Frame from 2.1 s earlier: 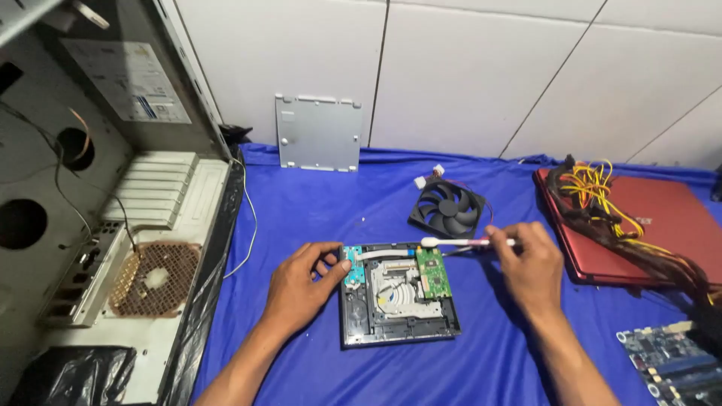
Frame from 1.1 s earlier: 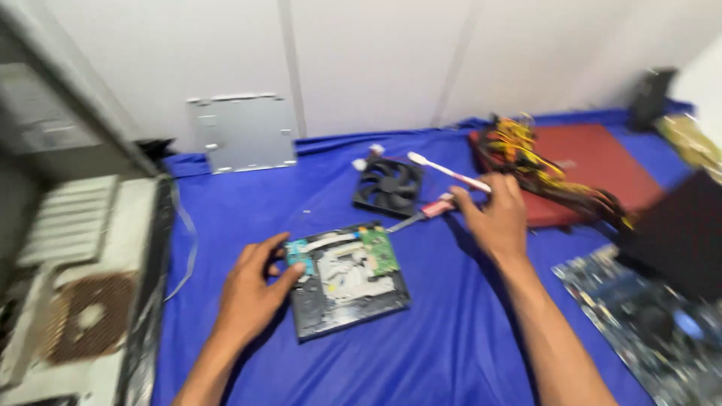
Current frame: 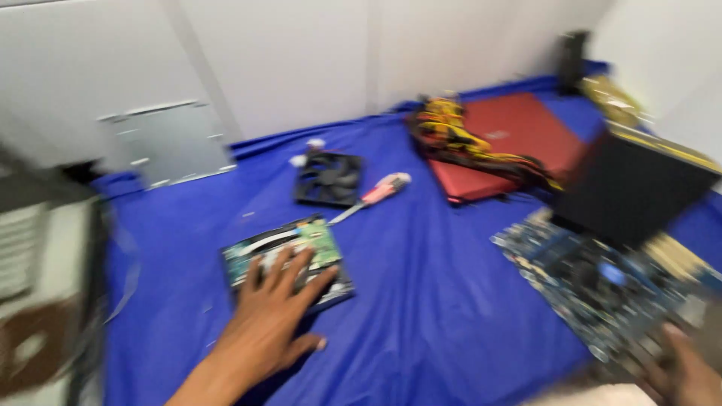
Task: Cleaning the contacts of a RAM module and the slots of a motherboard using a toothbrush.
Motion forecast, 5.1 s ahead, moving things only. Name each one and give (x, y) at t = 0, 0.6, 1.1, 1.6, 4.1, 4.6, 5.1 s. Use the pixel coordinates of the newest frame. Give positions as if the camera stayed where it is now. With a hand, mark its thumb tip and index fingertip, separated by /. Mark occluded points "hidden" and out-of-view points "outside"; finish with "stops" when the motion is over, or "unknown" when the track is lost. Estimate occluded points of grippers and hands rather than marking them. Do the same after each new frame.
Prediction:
pink and white toothbrush: (566, 241) (665, 310) (711, 307) (711, 326) hidden hidden (446, 266)
opened optical drive: (287, 266) (287, 266) (287, 266) (287, 266) (302, 273) (216, 211) (209, 203)
blue motherboard: (604, 276) (580, 279) (607, 272) (605, 279) hidden hidden (356, 308)
black power supply with cables: (634, 186) (634, 186) (646, 186) (631, 132) (532, 132) stops
left hand: (321, 345)/(334, 270) (463, 286)/(467, 235) (656, 186)/(655, 101) (633, 153)/(641, 81) (282, 275)/(244, 244) (186, 212)/(146, 190) (175, 208)/(131, 183)
right hand: (666, 326)/(664, 324) (628, 307)/(624, 295) (666, 305)/(668, 294) (661, 323)/(653, 332) unknown

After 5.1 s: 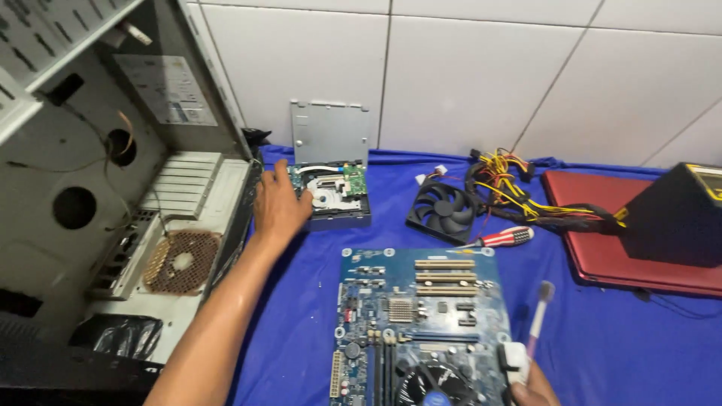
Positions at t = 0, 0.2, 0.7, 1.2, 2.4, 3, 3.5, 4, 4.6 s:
pink and white toothbrush: (535, 329) (515, 318) (483, 294) (493, 307) (466, 212) (495, 245) (499, 245) (482, 259) (514, 238)
blue motherboard: (423, 336) (410, 327) (395, 308) (407, 323) (415, 317) (423, 325) (423, 325) (416, 323) (435, 307)
stars-and-stripes screwdriver: (492, 240) (492, 240) (492, 240) (492, 240) (470, 215) (490, 218) stops
left hand: (307, 190)/(283, 161) (335, 228)/(316, 224) (341, 259)/(318, 271) (355, 277)/(336, 282) (360, 266)/(343, 254) (401, 364)/(401, 353) outside (346, 326)/(331, 317) (361, 281)/(351, 303)
right hand: (517, 385)/(501, 347) (498, 368)/(495, 332) (473, 327)/(477, 345) (494, 339)/(498, 355) (477, 221)/(481, 204) (506, 259)/(501, 246) (509, 261)/(504, 246) (479, 269)/(493, 288) (497, 251)/(517, 276)

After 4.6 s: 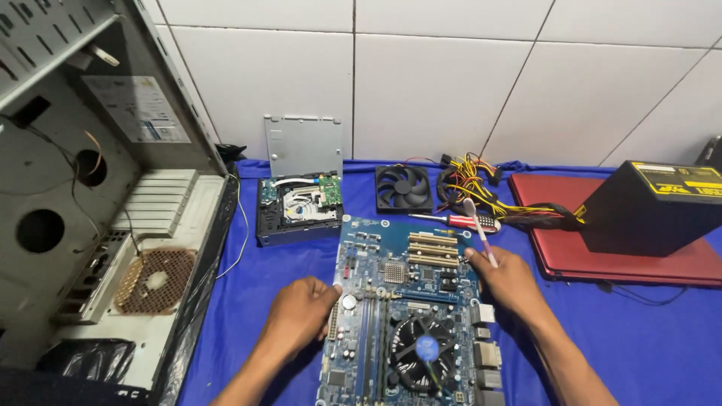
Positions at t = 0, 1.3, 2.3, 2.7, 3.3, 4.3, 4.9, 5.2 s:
pink and white toothbrush: (483, 237) (470, 240) stops
left hand: (337, 287)/(329, 309) (382, 380)/(383, 310) (397, 386)/(388, 319) (397, 397)/(385, 310) (395, 277)/(391, 242) (403, 295)/(385, 300) (338, 236)/(335, 235) (344, 261)/(330, 255)
right hand: (468, 251)/(488, 273) (474, 257)/(474, 255) stops

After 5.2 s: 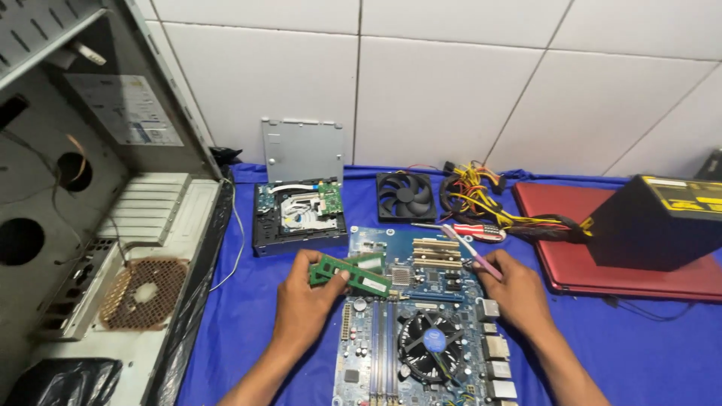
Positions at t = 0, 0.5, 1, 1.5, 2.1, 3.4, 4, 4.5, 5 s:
pink and white toothbrush: (475, 255) (478, 250) (457, 241) (428, 275) (422, 284) (456, 247) (423, 279) (429, 276) (425, 286)
green RAM stick: (347, 266) (336, 286) (350, 259) (384, 269) (374, 260) (371, 264) (374, 258) (370, 261) (383, 273)
left hand: (346, 274)/(331, 268) (321, 279)/(319, 269) (342, 287)/(344, 256) (372, 309)/(374, 277) (376, 305)/(368, 272) (365, 297)/(360, 275) (364, 301)/(357, 272) (373, 302)/(368, 274) (384, 314)/(389, 290)
right hand: (480, 273)/(479, 269) (478, 269)/(486, 276) (474, 256)/(466, 249) (445, 284)/(434, 272) (437, 290)/(427, 278) (475, 261)/(468, 250) (442, 285)/(431, 276) (448, 281)/(437, 275) (439, 292)/(435, 282)

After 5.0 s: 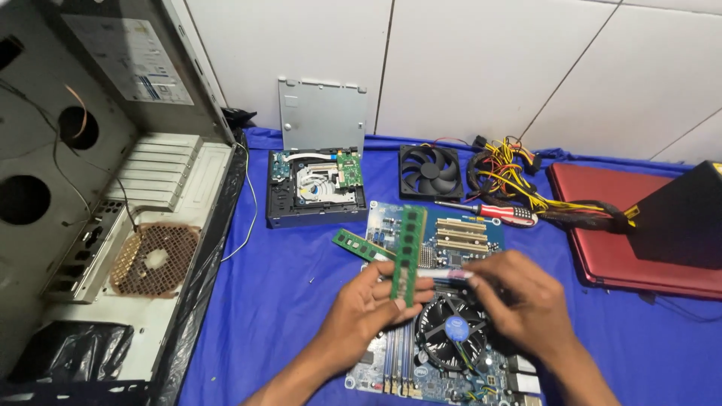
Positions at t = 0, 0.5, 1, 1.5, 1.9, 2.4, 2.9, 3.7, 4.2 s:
pink and white toothbrush: (453, 274) (464, 273) (445, 284) (465, 262) (449, 272) (466, 262) (460, 262) (467, 257) (493, 244)
green RAM stick: (408, 257) (402, 249) (402, 249) (397, 250) (401, 261) (407, 256) (414, 266) (417, 269) (411, 255)
left hand: (408, 302)/(414, 276) (395, 294)/(407, 266) (398, 300)/(410, 267) (417, 306)/(412, 271) (402, 308)/(421, 279) (397, 300)/(419, 273) (400, 302)/(420, 282) (392, 304)/(418, 282) (371, 279)/(400, 254)
right hand: (470, 281)/(466, 270) (477, 274)/(478, 276) (457, 287)/(459, 284) (475, 268)/(473, 268) (461, 276)/(462, 272) (477, 266)/(476, 265) (472, 267)/(471, 266) (481, 262)/(479, 263) (510, 246)/(508, 248)

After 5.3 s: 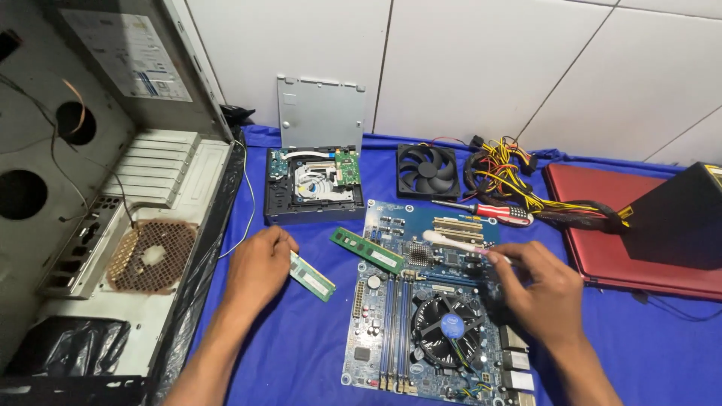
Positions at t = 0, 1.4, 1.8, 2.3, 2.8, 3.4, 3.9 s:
pink and white toothbrush: (476, 248) (451, 264) (444, 270) (470, 256) (449, 267) (456, 268) (455, 266)
green RAM stick: (368, 250) (392, 258) (405, 264) (406, 260) (416, 270) (405, 260) (398, 247)
left hand: (277, 246)/(293, 252) (382, 276)/(387, 261) (388, 289)/(401, 265) (390, 285)/(400, 263) (396, 291)/(409, 278) (376, 272)/(392, 256) (364, 285)/(388, 244)
right hand: (492, 254)/(491, 255) (467, 273)/(466, 266) (457, 279)/(457, 274) (485, 260)/(483, 260) (461, 274)/(459, 268) (467, 274)/(467, 271) (466, 270)/(464, 268)

